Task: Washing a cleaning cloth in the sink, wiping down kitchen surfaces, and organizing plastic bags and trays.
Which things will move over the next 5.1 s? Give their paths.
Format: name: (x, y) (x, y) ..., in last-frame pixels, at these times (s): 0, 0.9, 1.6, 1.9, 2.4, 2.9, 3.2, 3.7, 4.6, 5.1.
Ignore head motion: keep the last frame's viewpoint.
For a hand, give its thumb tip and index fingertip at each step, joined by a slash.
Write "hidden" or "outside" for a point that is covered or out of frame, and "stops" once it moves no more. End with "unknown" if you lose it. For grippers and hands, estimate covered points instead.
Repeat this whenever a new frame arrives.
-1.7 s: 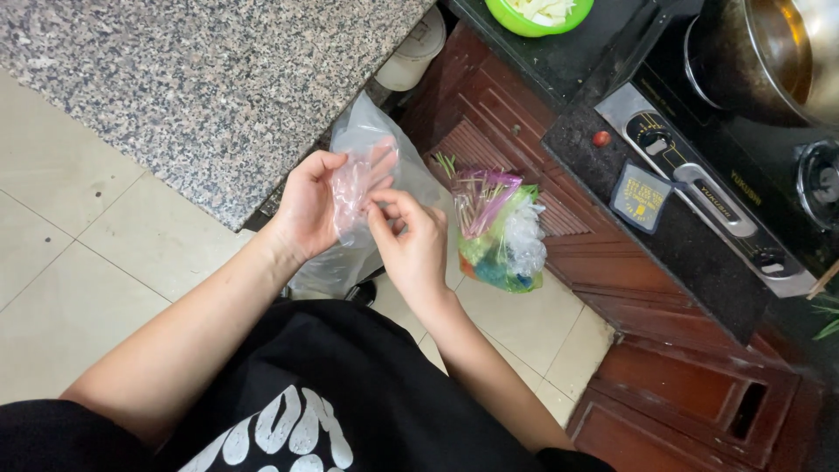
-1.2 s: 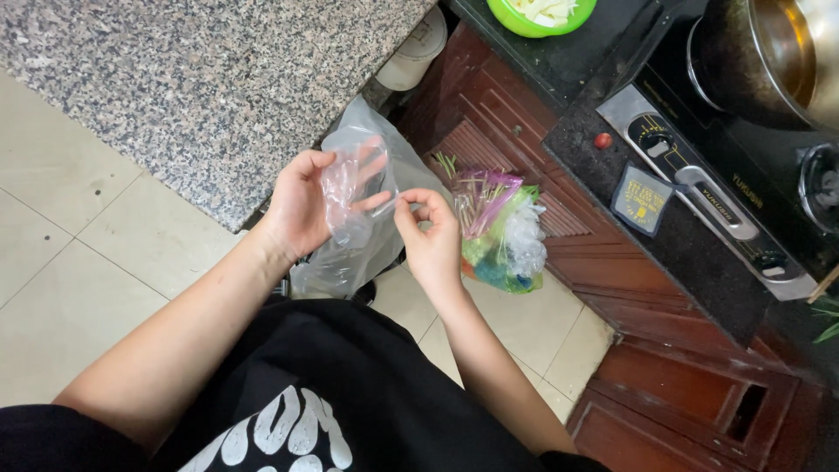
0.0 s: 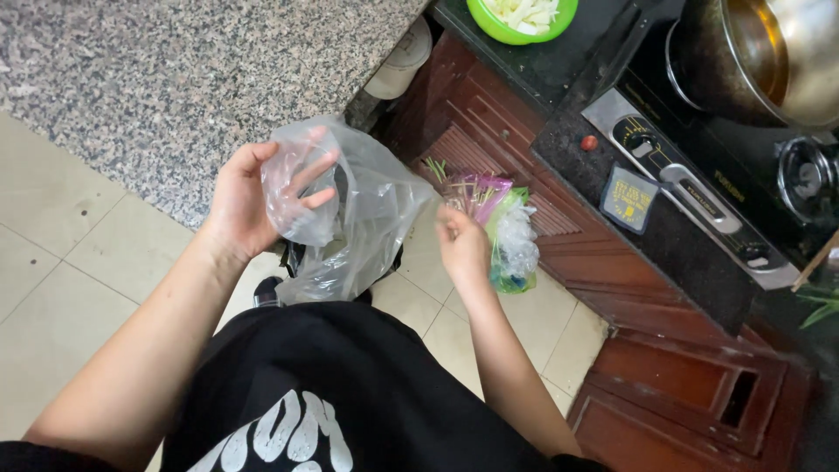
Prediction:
clear plastic bag: (351, 210) (360, 262) (453, 444) outside outside outside outside outside outside outside
left hand: (272, 146)/(312, 131) (321, 205)/(345, 134) (476, 400)/(493, 391) outside outside outside outside outside outside outside
right hand: (439, 221)/(449, 216) (456, 337)/(479, 333) outside outside outside outside outside outside outside outside

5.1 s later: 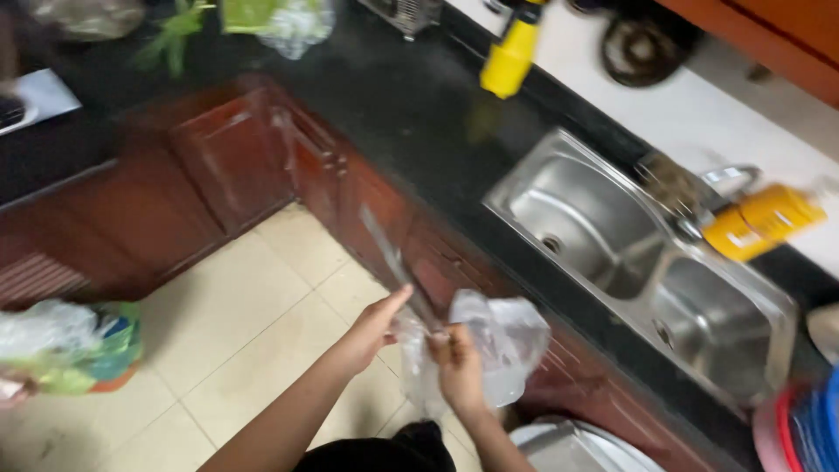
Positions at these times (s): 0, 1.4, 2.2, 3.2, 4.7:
clear plastic bag: (488, 344) (347, 459) outside outside outside
shallow steel baking tray: (400, 269) (316, 377) outside outside (599, 465)
flat rectangular aluminium tray: (564, 455) (564, 455) (564, 455) outside outside
left hand: (405, 294)/(406, 301) (261, 427)/(273, 425) outside outside/(645, 461) outside
right hand: (440, 339)/(438, 343) outside outside outside outside

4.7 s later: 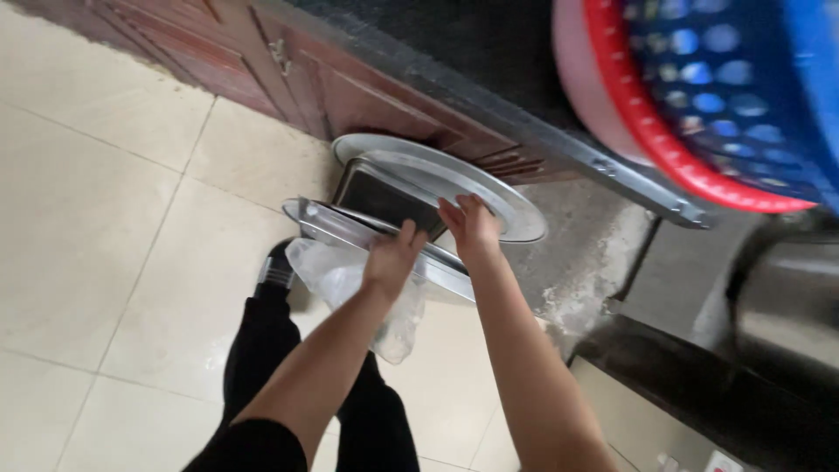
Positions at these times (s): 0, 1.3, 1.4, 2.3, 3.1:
clear plastic bag: (361, 295) (320, 417) (296, 417) (329, 381) (252, 394)
flat rectangular aluminium tray: (357, 236) outside stops
round aluminium tray: (387, 249) outside stops
left hand: (404, 250)/(414, 237) (179, 321)/(163, 247) (121, 292)/(116, 218) (205, 256)/(222, 175) (143, 295)/(182, 223)

